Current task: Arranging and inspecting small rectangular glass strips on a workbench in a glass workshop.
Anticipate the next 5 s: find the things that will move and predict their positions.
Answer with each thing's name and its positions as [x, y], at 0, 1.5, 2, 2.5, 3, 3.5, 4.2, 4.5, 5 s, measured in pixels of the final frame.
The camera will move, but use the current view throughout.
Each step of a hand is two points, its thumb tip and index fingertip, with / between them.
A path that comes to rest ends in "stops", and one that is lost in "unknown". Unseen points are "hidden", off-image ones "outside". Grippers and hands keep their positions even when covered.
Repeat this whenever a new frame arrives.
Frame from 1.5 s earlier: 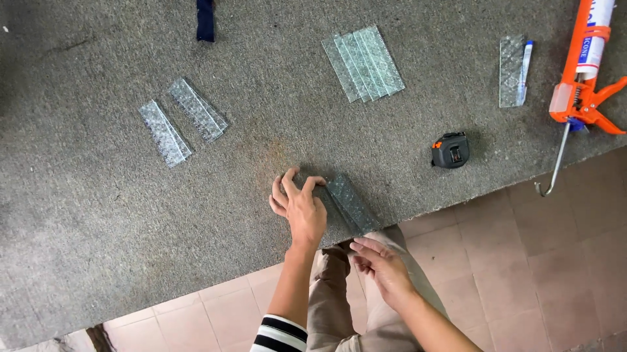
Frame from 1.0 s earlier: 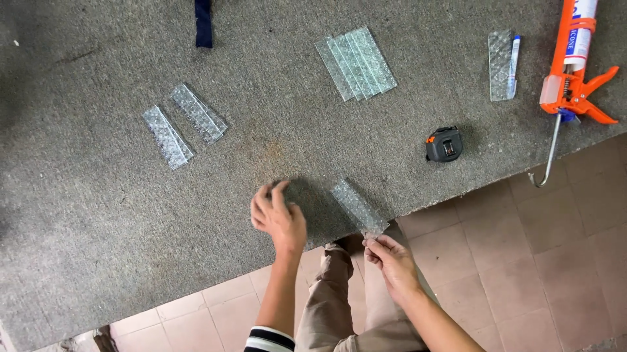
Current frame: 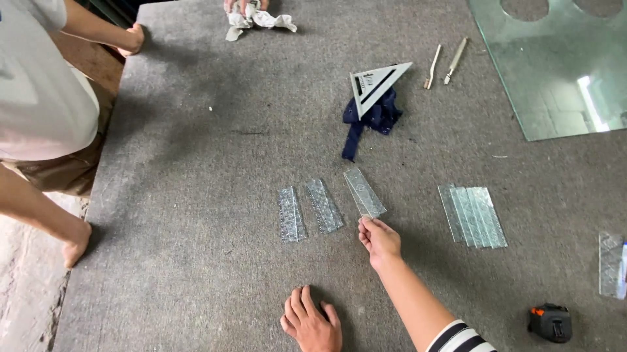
patterned glass strip: [491, 216] [491, 216] [491, 216] [491, 216] [491, 216] [489, 217] [486, 218] [505, 225] [540, 242]
left hand: [324, 303]/[306, 288] [327, 301]/[311, 284] [384, 302]/[327, 282] [391, 309]/[328, 281] [391, 310]/[328, 285] [390, 311]/[329, 287] [379, 305]/[318, 285] [378, 306]/[317, 285] [524, 241]/[525, 223]

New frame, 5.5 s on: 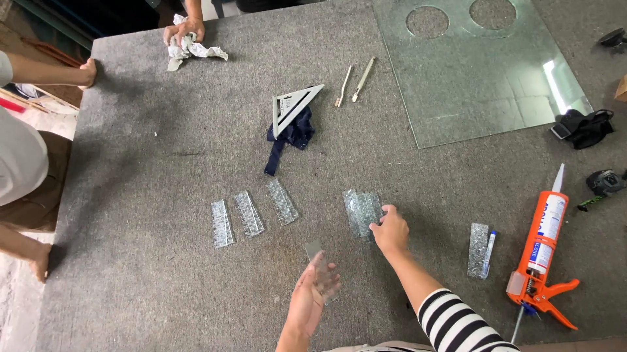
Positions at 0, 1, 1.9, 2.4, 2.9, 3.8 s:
patterned glass strip: [322, 272] [310, 289] stops
patterned glass strip: [374, 216] [353, 286] stops
orange caulking gun with silicone tube: [539, 252] [539, 252] [539, 252] [539, 251] [563, 272] outside
left hand: [311, 267]/[322, 253] [305, 289]/[302, 283] [302, 296]/[296, 279] [362, 293]/[348, 264] [349, 300]/[339, 272] [281, 307]/[253, 291]
right hand: [372, 225]/[384, 208] [360, 294]/[357, 285] [489, 287]/[487, 268] [546, 317]/[552, 283] [565, 350]/[577, 327] outside

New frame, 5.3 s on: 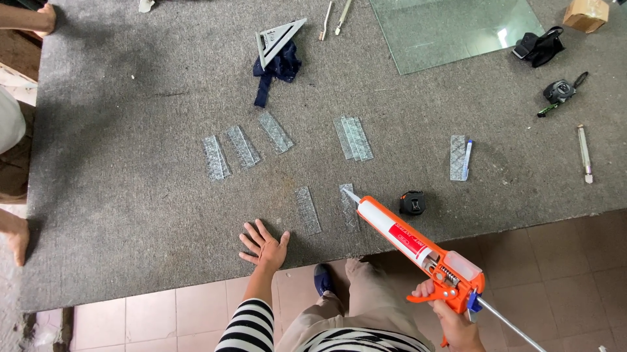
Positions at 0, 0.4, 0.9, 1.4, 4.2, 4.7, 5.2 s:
orange caulking gun with silicone tube: [415, 248] [414, 245] [438, 286] [432, 286] [515, 156] [518, 157] [519, 162]
left hand: [286, 231]/[256, 221] [286, 232]/[256, 222] [287, 233]/[255, 222] [286, 232]/[255, 222] outside [314, 213]/[292, 210] [301, 219]/[302, 215]
right hand: [429, 296]/[426, 293] [434, 300]/[424, 295] [467, 348]/[458, 339] [452, 341]/[447, 333] [522, 198]/[526, 183] [520, 207]/[530, 182] [453, 224]/[448, 205]

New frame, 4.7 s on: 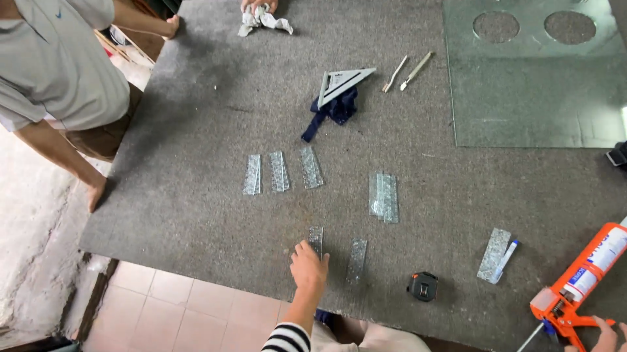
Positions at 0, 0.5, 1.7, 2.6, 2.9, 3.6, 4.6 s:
patterned glass strip: [315, 246] [316, 254] [371, 284] [366, 263] stops
left hand: [325, 257]/[306, 246] [309, 259]/[313, 255] [337, 278]/[343, 271] [358, 244]/[355, 238] stops
right hand: [568, 339]/[592, 314] [457, 333]/[459, 310] [376, 287]/[376, 280] [373, 265]/[372, 259] stops

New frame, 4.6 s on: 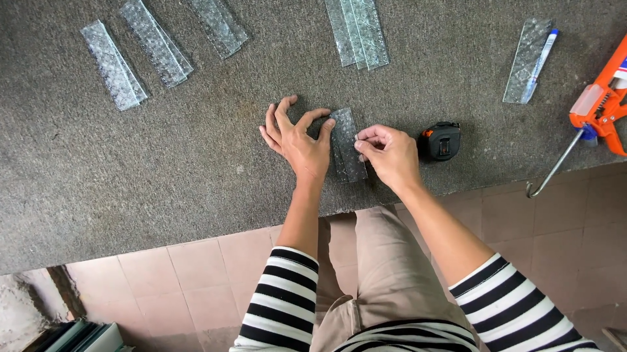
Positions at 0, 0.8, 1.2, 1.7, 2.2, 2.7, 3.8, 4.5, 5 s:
right hand: [359, 145]/[356, 140] [359, 145]/[358, 139] [358, 145]/[359, 139] [359, 147]/[362, 138] [354, 170]/[348, 143] [354, 170]/[346, 143] [352, 167]/[343, 132] [352, 167]/[343, 131] [366, 171]/[369, 150]

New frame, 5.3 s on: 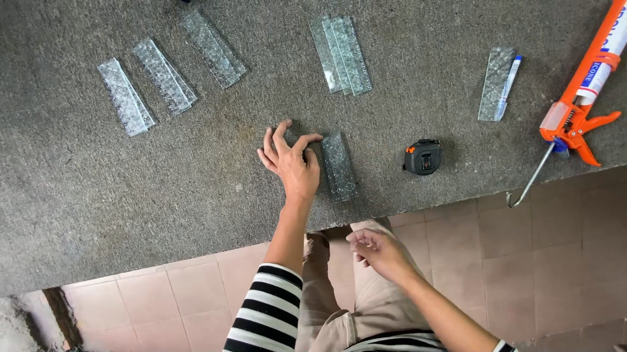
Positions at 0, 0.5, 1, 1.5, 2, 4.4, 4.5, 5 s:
patterned glass strip: [340, 166] [346, 194] [348, 204] [312, 190] [147, 174] [145, 167] stops
patterned glass strip: [336, 168] [342, 195] [344, 206] [308, 193] [147, 177] [143, 170] stops
patterned glass strip: [353, 55] [353, 55] [353, 55] [353, 55] [353, 55] [358, 80] [341, 114] [333, 171]
patterned glass strip: [340, 56] [340, 56] [340, 56] [340, 56] [340, 56] [356, 77] [338, 111] [302, 180]
left hand: [309, 154]/[318, 142] [312, 183]/[328, 170] [309, 198]/[324, 182] [171, 212]/[133, 207] [177, 208]/[124, 204] unknown
right hand: [356, 245]/[349, 238] [342, 241]/[339, 229] [343, 237]/[345, 239] [319, 225]/[317, 220] [175, 202]/[177, 210] [364, 94]/[364, 93] [349, 129]/[350, 127] [339, 180]/[341, 173]

